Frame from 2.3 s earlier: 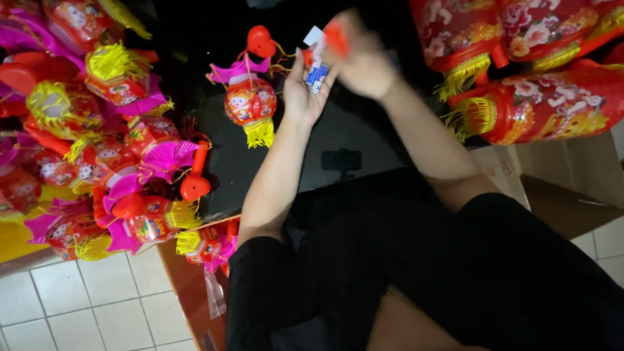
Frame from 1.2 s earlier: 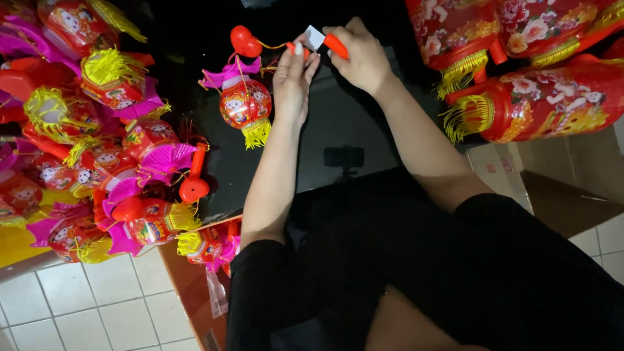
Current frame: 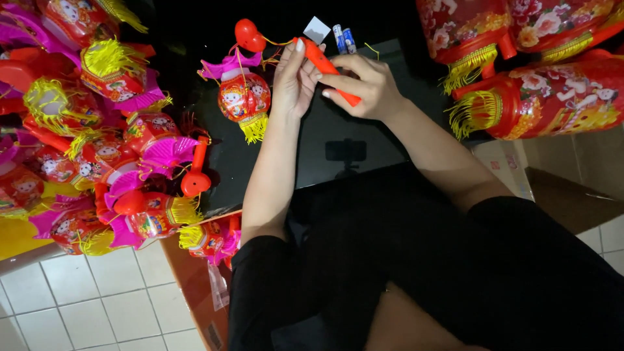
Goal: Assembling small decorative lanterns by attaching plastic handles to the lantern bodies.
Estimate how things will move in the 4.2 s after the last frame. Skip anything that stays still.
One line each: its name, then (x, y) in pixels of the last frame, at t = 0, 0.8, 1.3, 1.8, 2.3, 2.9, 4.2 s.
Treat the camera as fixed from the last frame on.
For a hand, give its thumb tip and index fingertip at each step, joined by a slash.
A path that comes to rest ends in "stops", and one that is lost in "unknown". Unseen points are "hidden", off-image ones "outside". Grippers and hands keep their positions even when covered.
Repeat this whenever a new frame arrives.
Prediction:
red plastic stick handle: (327, 69) (333, 64) (327, 59) stops
left hand: (301, 45)/(302, 46) (308, 51)/(305, 39) (303, 47)/(303, 33) (305, 49)/(305, 30) (304, 48)/(305, 38) stops
right hand: (324, 87)/(323, 76) (335, 72)/(339, 57) (329, 77)/(341, 59) (339, 68)/(338, 69) (329, 78)/(343, 65) (329, 85)/(339, 58) (332, 73)/(342, 67)

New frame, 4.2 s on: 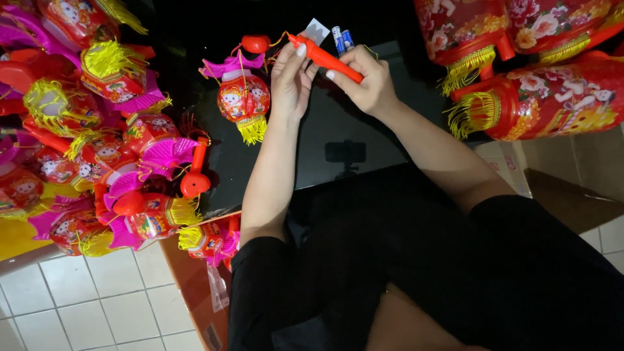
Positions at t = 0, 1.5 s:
right hand: (330, 74)/(340, 68) (336, 70)/(333, 82)

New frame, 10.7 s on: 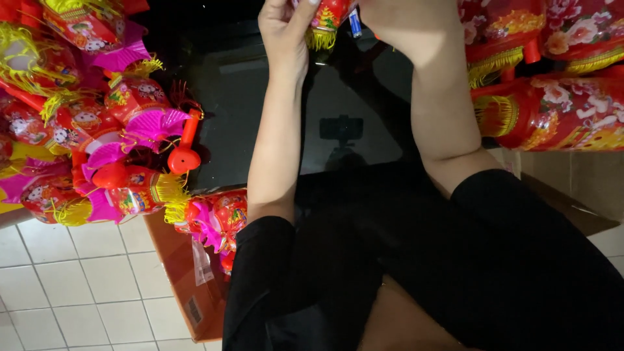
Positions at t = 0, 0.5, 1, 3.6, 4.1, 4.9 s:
small red lantern with pink roof and yellow tassel: (326, 14) (341, 2) outside outside outside (370, 10)
red plastic stick handle: hidden (390, 30) (390, 30) hidden hidden (429, 11)
left hand: (310, 1)/outside outside/(300, 7) outside (216, 21)/outside (236, 14)/outside (369, 64)/(368, 27)

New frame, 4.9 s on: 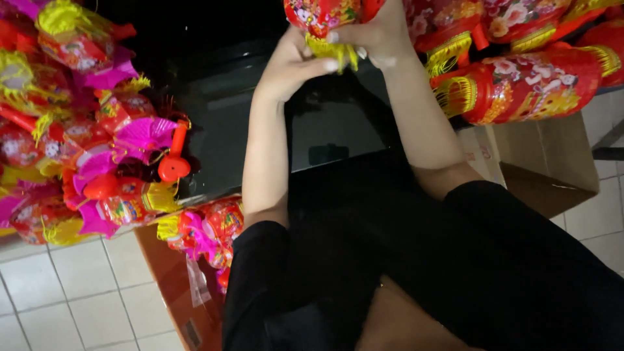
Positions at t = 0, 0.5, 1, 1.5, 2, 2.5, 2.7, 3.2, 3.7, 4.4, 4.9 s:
small red lantern with pink roof and yellow tassel: (324, 14) (320, 20) (315, 25) (330, 14) (310, 26) (322, 23) (330, 18) (298, 44) (256, 40) (264, 39) (265, 38)
red plastic stick handle: (371, 8) (369, 14) (359, 19) (369, 9) (348, 17) (361, 15) (368, 17) (335, 28) (332, 33) (336, 25) (334, 23)
left hand: (331, 61)/(325, 30) (309, 81)/(323, 77) (318, 63)/(313, 36) (275, 48)/(270, 16) (314, 68)/(304, 30) (314, 70)/(315, 46) (303, 59)/(303, 40) (292, 66)/(288, 31) (241, 50)/(249, 27) (239, 46)/(254, 24) (249, 50)/(261, 29)
right hand: (328, 40)/outside (328, 43)/outside (322, 55)/(321, 8) (332, 42)/(332, 14) (320, 57)/(325, 2) (327, 48)/(330, 6) (333, 34)/(340, 4) (309, 74)/(311, 12) (336, 14)/(325, 36) (337, 12)/(320, 24) (334, 16)/(323, 30)

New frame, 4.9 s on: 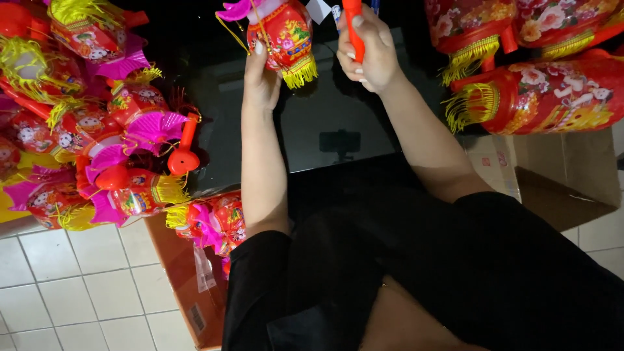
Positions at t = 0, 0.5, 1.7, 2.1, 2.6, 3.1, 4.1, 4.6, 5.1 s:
small red lantern with pink roof and yellow tassel: (281, 34) (285, 36) (285, 36) (296, 38) (310, 43) (333, 87) (321, 71) (312, 77) (303, 82)
red plastic stick handle: (354, 23) (357, 20) (349, 20) (346, 38) (348, 46) (382, 83) (369, 78) (366, 80) (362, 97)
left hand: (264, 47)/(277, 25) (272, 52)/(278, 22) (273, 50)/(278, 22) (276, 52)/(291, 28) (299, 63)/(294, 29) (311, 104)/(313, 92) (295, 86)/(316, 74) (319, 104)/(293, 62) (307, 107)/(287, 78)
right hand: (355, 17)/(342, 30) (357, 14)/(343, 25) (349, 19)/(334, 23) (347, 22)/(340, 18) (355, 31)/(350, 16) (383, 108)/(379, 88) (379, 65)/(362, 63) (349, 108)/(335, 86) (340, 117)/(347, 120)

